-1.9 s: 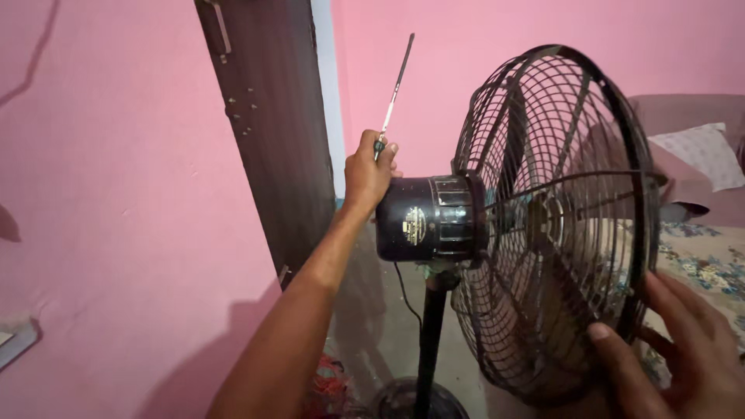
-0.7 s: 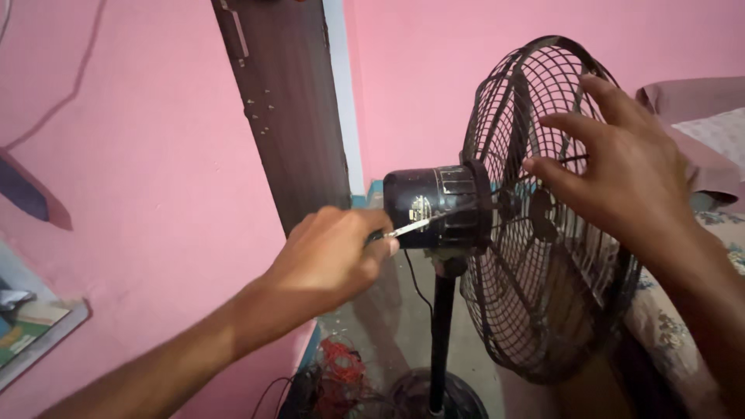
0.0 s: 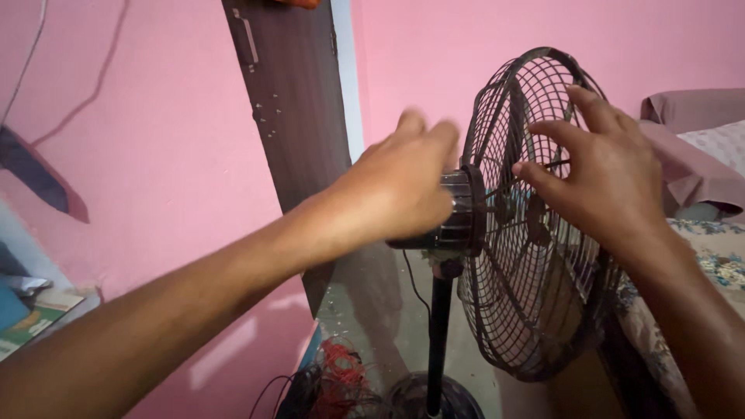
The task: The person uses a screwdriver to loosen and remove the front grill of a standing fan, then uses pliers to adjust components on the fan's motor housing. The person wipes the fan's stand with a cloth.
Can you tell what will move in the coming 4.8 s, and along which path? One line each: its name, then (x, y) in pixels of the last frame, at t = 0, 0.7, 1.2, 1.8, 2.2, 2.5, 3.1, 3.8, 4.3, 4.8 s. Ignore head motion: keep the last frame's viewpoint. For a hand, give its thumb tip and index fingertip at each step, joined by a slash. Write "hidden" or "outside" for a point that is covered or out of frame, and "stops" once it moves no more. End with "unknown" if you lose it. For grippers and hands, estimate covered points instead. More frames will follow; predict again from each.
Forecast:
long green-handled screwdriver: hidden hidden (585, 134) (544, 158) (547, 148) (545, 153) (540, 162) hidden hidden hidden
left hand: (423, 195)/(440, 164) (609, 96)/(580, 126) (651, 101)/(635, 148) (607, 111)/(595, 164) (606, 106)/(589, 165) (647, 171)/(587, 203) (595, 135)/(554, 172) (612, 121)/(592, 191) (584, 145)/(530, 191) (507, 89)/(507, 149)
right hand: (518, 176)/(540, 131) (533, 148)/(567, 133) (550, 136)/(568, 143) (549, 144)/(562, 135) (554, 139)/(564, 131) (546, 154)/(579, 103) (553, 152)/(563, 154) (573, 143)/(574, 137) (537, 182)/(562, 139) (537, 177)/(550, 169)

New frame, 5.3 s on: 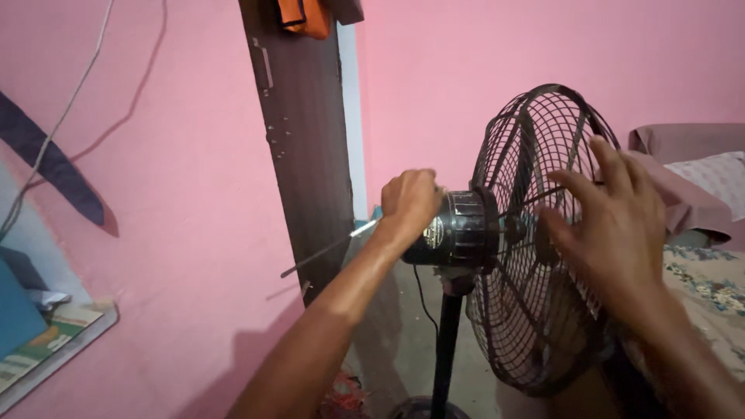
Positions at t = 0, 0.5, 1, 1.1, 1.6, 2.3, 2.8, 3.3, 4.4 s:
black pedestal fan: (514, 228) (516, 227) (511, 226) (511, 226) (511, 226) (513, 225) (517, 225) (516, 225) (529, 242)
long green-handled screwdriver: (367, 227) (368, 245) (540, 167) (557, 185) (554, 202) (540, 236) (548, 231) (548, 228) outside
left hand: (449, 188)/(434, 192) (452, 196)/(428, 205) (594, 177)/(605, 174) (605, 200)/(619, 198) (592, 211)/(594, 231) (442, 241)/(453, 220) (456, 249)/(463, 231) (454, 246)/(462, 232) outside
right hand: (535, 218)/(556, 181) (558, 243)/(584, 176) (574, 209)/(606, 161) (589, 207)/(572, 192) (523, 252)/(525, 248) (522, 233)/(520, 225) (527, 228)/(529, 218) (524, 227)/(528, 215) outside

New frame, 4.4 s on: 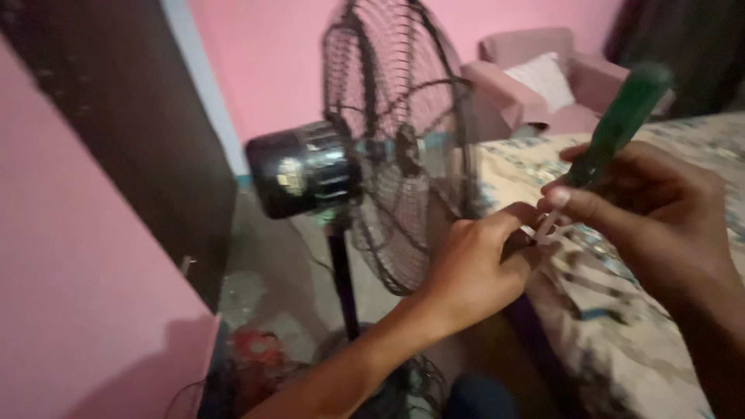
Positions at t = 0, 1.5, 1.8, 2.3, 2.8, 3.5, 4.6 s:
long green-handled screwdriver: (582, 172) (642, 348) (642, 348) (642, 348) (642, 348) (642, 348) hidden
small black screwdriver: hidden (594, 281) (589, 278) (656, 258) (658, 248) (594, 228) (624, 233)
left hand: (547, 249)/(551, 217) (547, 249)/(557, 245) (561, 240)/(570, 240) (579, 279)/(582, 280) (600, 284)/(611, 263) (568, 259)/(573, 256) (589, 291)/(594, 283)
right hand: (557, 193)/(564, 157) (633, 309)/(613, 289) (604, 298)/(595, 280) (658, 264)/(660, 249) (671, 250)/(663, 234) (610, 231)/(591, 213) (603, 234)/(605, 241)

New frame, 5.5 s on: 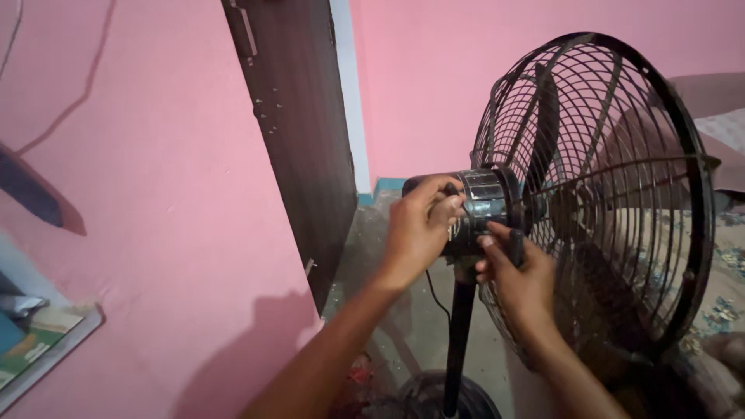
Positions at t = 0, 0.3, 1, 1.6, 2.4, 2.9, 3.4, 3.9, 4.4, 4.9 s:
small black screwdriver: (512, 246) (501, 241) (498, 242) (519, 240) (505, 235) (532, 226) (515, 267) (447, 191) (467, 190) (477, 200)
left hand: (455, 198)/(460, 185) (457, 208)/(453, 201) (461, 236)/(473, 213) (472, 227)/(471, 212) (468, 219)/(484, 211) (497, 268)/(496, 252) (492, 290)/(496, 278) (453, 210)/(461, 201) (468, 207)/(471, 200) (468, 212)/(481, 200)
right hand: (484, 238)/(485, 224) (476, 237)/(477, 223) (475, 238)/(477, 221) (496, 232)/(498, 212) (488, 228)/(493, 208) (509, 209)/(507, 203) (533, 201)/(530, 196) (529, 205)/(514, 204) (528, 211)/(505, 203) (523, 212)/(502, 201)

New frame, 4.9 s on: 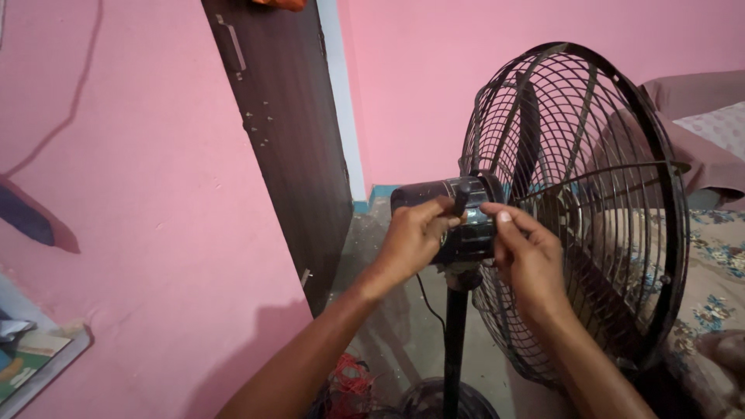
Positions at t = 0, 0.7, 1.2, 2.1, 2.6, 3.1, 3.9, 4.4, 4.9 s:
small black screwdriver: (459, 205) (467, 228) (474, 226) (474, 235) (465, 245) (454, 258) (447, 206) (430, 196) (393, 176)
left hand: (450, 217)/(462, 205) (439, 232)/(469, 215) (450, 237)/(466, 220) (457, 245)/(470, 224) (459, 243)/(468, 219) (464, 257)/(471, 232) (464, 205)/(460, 193) (460, 187)/(451, 187) (411, 167)/(415, 167)
right hand: (502, 215)/(482, 205) (478, 233)/(473, 209) (470, 234)/(480, 209) (462, 237)/(480, 220) (458, 250)/(468, 229) (456, 270)/(464, 248) (469, 255)/(469, 216) stops

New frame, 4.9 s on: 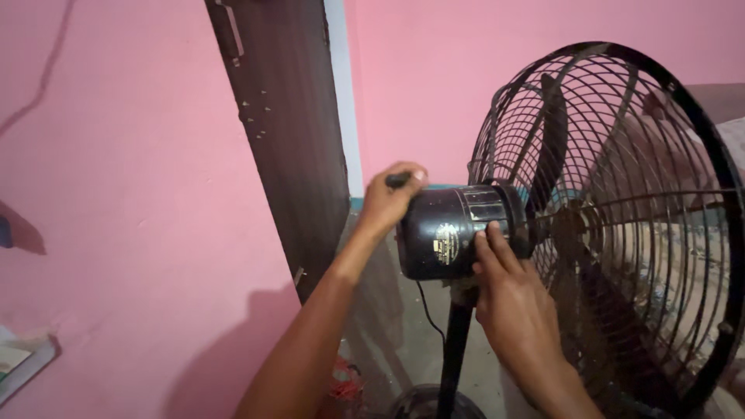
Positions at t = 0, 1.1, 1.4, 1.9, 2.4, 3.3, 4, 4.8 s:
black pedestal fan: (541, 226) (529, 230) (535, 235) (513, 227) (499, 229) (501, 237) (511, 240) (508, 231)
small black screwdriver: (398, 180) (386, 244) (395, 258) (519, 331) (570, 346) (555, 313) (484, 279) (481, 271)
left hand: (418, 172)/(422, 172) (413, 217)/(423, 214) (416, 227)/(427, 224) (543, 313)/(518, 283) (603, 347)/(569, 305) (553, 341)/(541, 359) (493, 282)/(480, 260) (498, 272)/(484, 257)
right hand: (480, 276)/(481, 238) (504, 280)/(523, 249) (524, 286)/(535, 256) (624, 259)/(593, 241) (643, 251)/(609, 246) (592, 281)/(548, 249) (603, 258)/(606, 241) (571, 272)/(594, 239)

